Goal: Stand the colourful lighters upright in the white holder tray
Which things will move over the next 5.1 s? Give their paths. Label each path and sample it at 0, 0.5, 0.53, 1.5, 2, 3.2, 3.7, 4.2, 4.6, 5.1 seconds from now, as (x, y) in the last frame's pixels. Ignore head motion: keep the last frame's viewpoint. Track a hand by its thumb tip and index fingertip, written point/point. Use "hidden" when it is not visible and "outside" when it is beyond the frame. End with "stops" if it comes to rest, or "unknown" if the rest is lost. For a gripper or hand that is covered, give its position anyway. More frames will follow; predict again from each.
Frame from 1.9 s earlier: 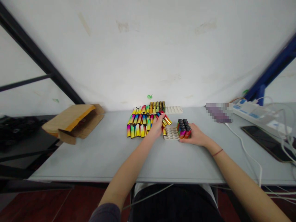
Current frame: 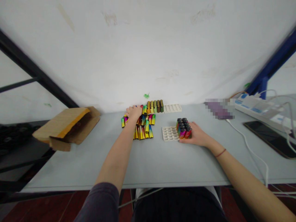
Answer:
bunch of rainbow lighters: (126, 120) (126, 118) (127, 118) (128, 113) stops
bunch of rainbow lighters: (181, 128) (181, 128) (181, 128) (181, 128) (181, 128) (178, 127) (177, 126) (151, 114) (131, 116) (128, 121)
left hand: (137, 107)/(136, 108) (128, 110)/(129, 107) (128, 112)/(129, 109) (129, 110)/(132, 110) (130, 109)/(129, 108) (185, 132)/(180, 123) (181, 131)/(179, 122) (157, 114)/(154, 111) (138, 118)/(134, 116) (139, 118)/(131, 113)

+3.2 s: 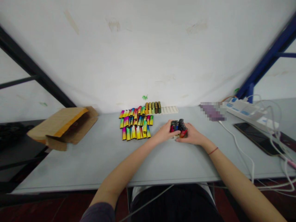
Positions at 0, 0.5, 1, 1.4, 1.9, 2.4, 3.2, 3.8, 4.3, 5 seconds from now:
white holder tray: (173, 137) (173, 137) (172, 133) (171, 133) (171, 133) (171, 133) (174, 131) (173, 136) (173, 136) (171, 133)
bunch of rainbow lighters: (175, 127) (173, 127) (150, 115) (130, 116) (126, 121) (123, 128) (125, 126) stops
left hand: (181, 133)/(176, 124) (177, 131)/(175, 123) (155, 115)/(152, 112) (136, 119)/(132, 116) (137, 118)/(129, 114) (139, 119)/(131, 115) (183, 139)/(177, 119) (184, 136)/(181, 122) (183, 135)/(180, 122) (183, 130)/(180, 119)
right hand: (176, 140)/(176, 130) (176, 140)/(175, 128) (175, 140)/(176, 129) (176, 140)/(176, 128) (176, 140)/(177, 130) (176, 140)/(176, 130) (177, 140)/(175, 123) (176, 141)/(175, 120) (176, 140)/(175, 122) (176, 139)/(175, 125)

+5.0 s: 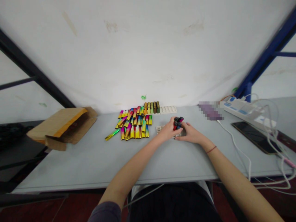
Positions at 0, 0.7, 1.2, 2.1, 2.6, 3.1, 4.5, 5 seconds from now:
white holder tray: (169, 133) (179, 126) (184, 123) (184, 110) stops
bunch of rainbow lighters: (178, 123) (160, 122) (159, 124) (159, 124) (154, 125) (155, 127) (147, 124) (146, 121)
left hand: (182, 130)/(178, 119) (167, 123)/(161, 118) (165, 125)/(160, 121) (166, 129)/(158, 125) (160, 126)/(155, 125) (161, 127)/(156, 127) (152, 121)/(150, 121) (153, 119)/(152, 121)
right hand: (175, 138)/(173, 125) (184, 133)/(185, 119) (188, 127)/(186, 122) (160, 136)/(160, 131) (160, 125)/(161, 126) (157, 121)/(159, 124) (159, 118)/(159, 122) (153, 123)/(153, 125)

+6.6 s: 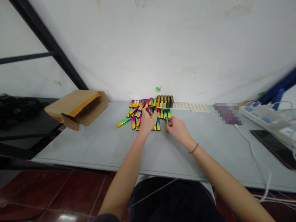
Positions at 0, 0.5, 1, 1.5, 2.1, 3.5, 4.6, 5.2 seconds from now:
white holder tray: (200, 108) (200, 108) (200, 108) (200, 108) (200, 108) (200, 108) (200, 107) (199, 120)
bunch of rainbow lighters: (148, 112) (157, 113) (160, 118) (162, 124) (163, 126) hidden hidden hidden
left hand: (154, 112)/(152, 109) (157, 114)/(157, 111) (161, 118)/(161, 117) (164, 121)/(162, 121) (167, 131)/(168, 123) (189, 150)/(192, 144) (190, 150)/(193, 144) (181, 133)/(180, 133)
right hand: (168, 124)/(168, 122) (166, 124)/(166, 124) (171, 124)/(172, 126) (170, 124)/(168, 125) (170, 124)/(167, 124) (185, 123)/(182, 118) (196, 116)/(199, 109) (197, 123)/(198, 119)

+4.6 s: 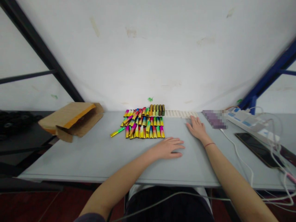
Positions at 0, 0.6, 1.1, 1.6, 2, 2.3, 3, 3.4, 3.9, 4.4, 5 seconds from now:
white holder tray: (189, 114) (189, 126) (182, 130) (181, 130) (181, 130) (180, 130) (182, 129) (180, 130) (180, 131) (181, 132) (179, 131)
green-gold rainbow lighter: hidden hidden (145, 121) (155, 118) (152, 124) (148, 123) (149, 126) (155, 124) (185, 121) (187, 124) (187, 123)
left hand: (182, 157)/(185, 150) (173, 140)/(172, 140) (151, 126)/(148, 128) (156, 118)/(158, 119) (151, 113)/(153, 123) (145, 114)/(149, 125) (145, 114)/(150, 127) (156, 118)/(156, 121) (185, 122)/(187, 120) (188, 124)/(190, 120) (153, 121)/(154, 123)
right hand: (187, 123)/(189, 117) (188, 129)/(189, 126) (182, 135)/(182, 127) (180, 134)/(181, 127) (180, 135)/(180, 127) (180, 134)/(180, 127) (185, 135)/(186, 122) (186, 136)/(185, 125) (186, 139)/(184, 127) stops

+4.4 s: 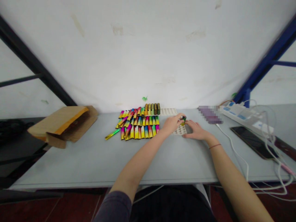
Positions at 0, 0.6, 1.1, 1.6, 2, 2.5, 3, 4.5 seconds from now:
magenta-gold rainbow lighter: hidden hidden (125, 121) (123, 117) (138, 118) (146, 121) hidden (171, 115)
left hand: (184, 121)/(186, 117) (149, 121)/(150, 123) (131, 124)/(128, 130) (129, 117)/(129, 121) (136, 107)/(140, 117) (143, 108)/(146, 118) unknown

